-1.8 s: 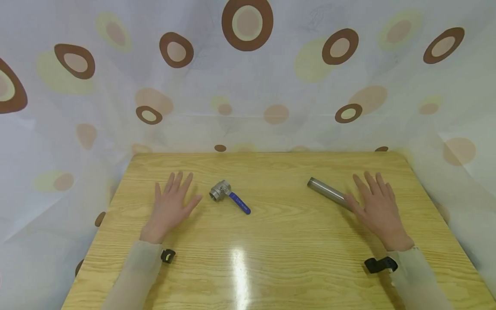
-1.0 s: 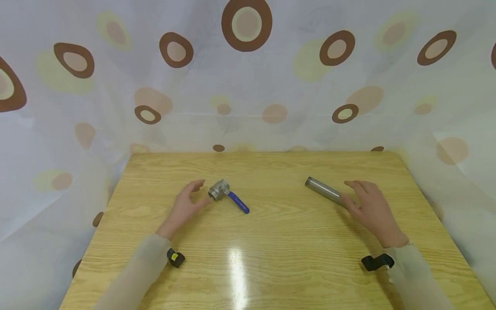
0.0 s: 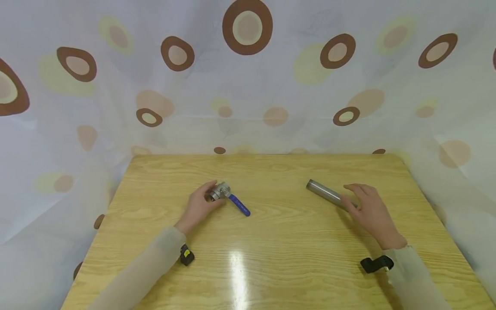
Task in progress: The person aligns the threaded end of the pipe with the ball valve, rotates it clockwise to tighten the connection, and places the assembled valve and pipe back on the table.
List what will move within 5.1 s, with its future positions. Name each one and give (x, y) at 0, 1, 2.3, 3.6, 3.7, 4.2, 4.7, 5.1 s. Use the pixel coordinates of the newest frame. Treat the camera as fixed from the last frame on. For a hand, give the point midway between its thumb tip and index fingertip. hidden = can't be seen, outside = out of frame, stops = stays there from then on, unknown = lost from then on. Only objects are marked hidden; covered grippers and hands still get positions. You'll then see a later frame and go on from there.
steel ball valve with blue handle: (220, 192) (221, 189) (222, 190) (222, 191) (223, 191) (230, 193) (238, 192) (243, 193)
threaded steel pipe: (330, 195) (330, 195) (333, 195) (337, 186) (335, 185) (323, 187) (310, 192) (299, 194)
left hand: (228, 190) (226, 188) (228, 190) (229, 190) (230, 191) (236, 191) (242, 191) (248, 191)
right hand: (345, 192) (346, 195) (344, 201) (349, 188) (348, 188) (339, 188) (327, 190) (317, 193)

